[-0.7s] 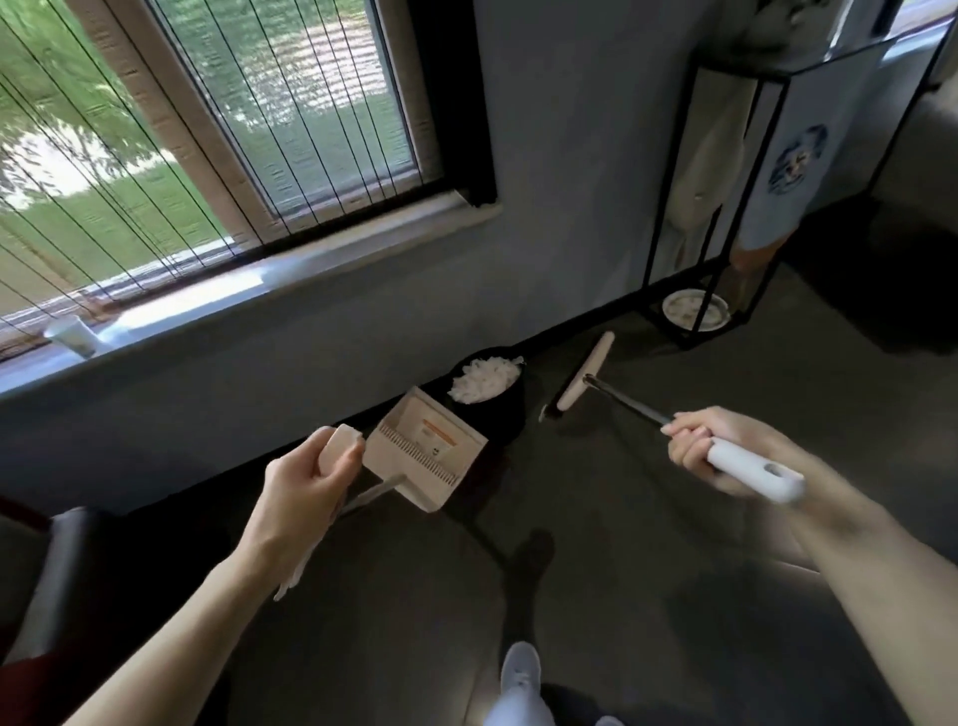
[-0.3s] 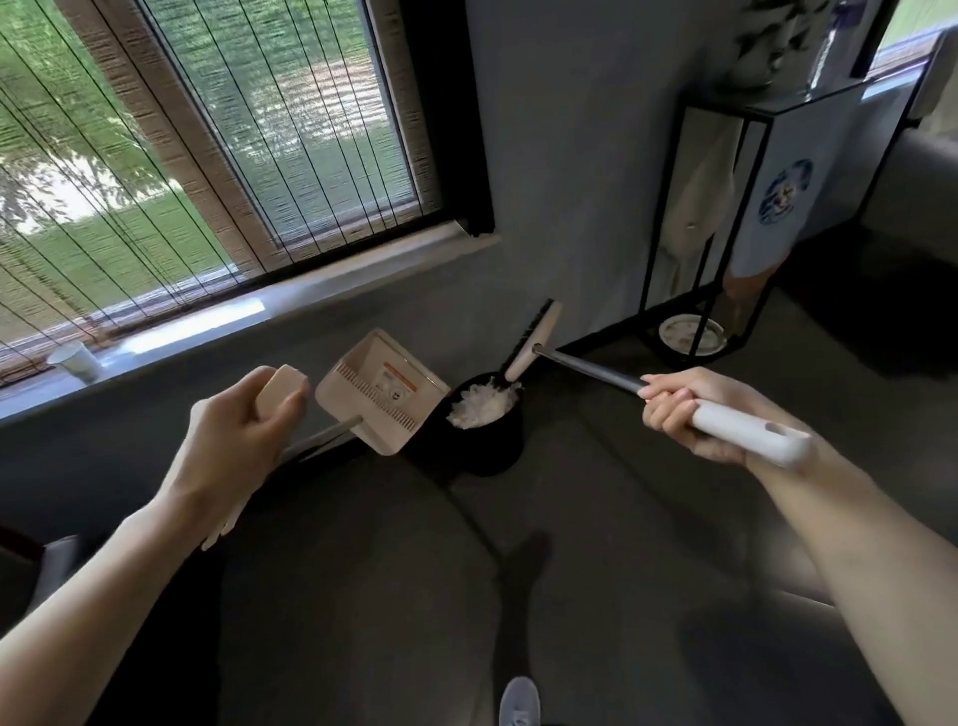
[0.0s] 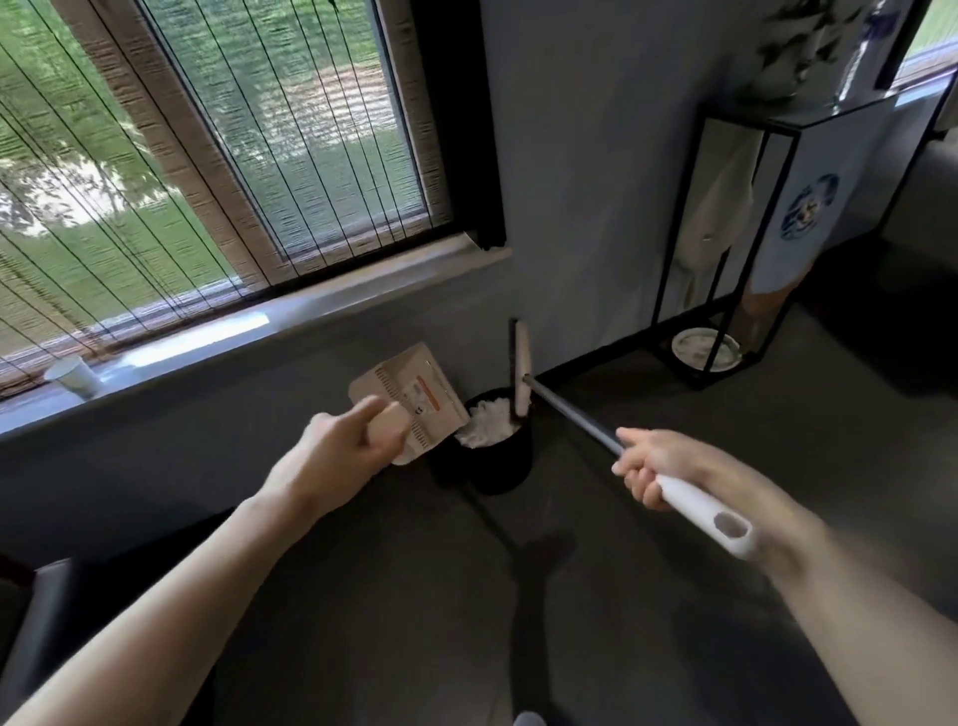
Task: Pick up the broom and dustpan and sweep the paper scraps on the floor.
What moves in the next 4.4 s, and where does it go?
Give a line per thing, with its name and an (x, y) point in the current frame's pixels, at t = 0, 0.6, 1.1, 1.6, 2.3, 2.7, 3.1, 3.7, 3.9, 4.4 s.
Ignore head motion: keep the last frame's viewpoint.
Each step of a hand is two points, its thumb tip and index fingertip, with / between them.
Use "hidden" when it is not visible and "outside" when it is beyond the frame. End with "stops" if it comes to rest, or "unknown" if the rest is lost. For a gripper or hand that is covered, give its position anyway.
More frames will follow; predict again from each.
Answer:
beige long-handled dustpan: (407, 401) (444, 380) (436, 374) (437, 408) (285, 536) (221, 480) (244, 441) (279, 384) (282, 370) (272, 346)
broom with white grip and metal shaft: (606, 439) (627, 467) (619, 452) (601, 462) (395, 394) (300, 354) (281, 325) (317, 335) (318, 336) (331, 336)
left hand: (401, 424)/(396, 426) (458, 447)/(445, 429) (455, 521)/(441, 501) (407, 394)/(392, 395) (193, 404)/(202, 367) (200, 386)/(206, 345) (227, 356)/(246, 331) (300, 355)/(321, 345) (304, 344)/(321, 335) (292, 327)/(304, 309)
right hand: (617, 472)/(607, 431) (644, 506)/(629, 450) (632, 491)/(621, 432) (610, 483)/(574, 448) (353, 311)/(372, 314) (304, 300)/(291, 222) (284, 294)/(257, 223) (321, 323)/(305, 272) (327, 329)/(312, 284) (336, 327)/(332, 287)

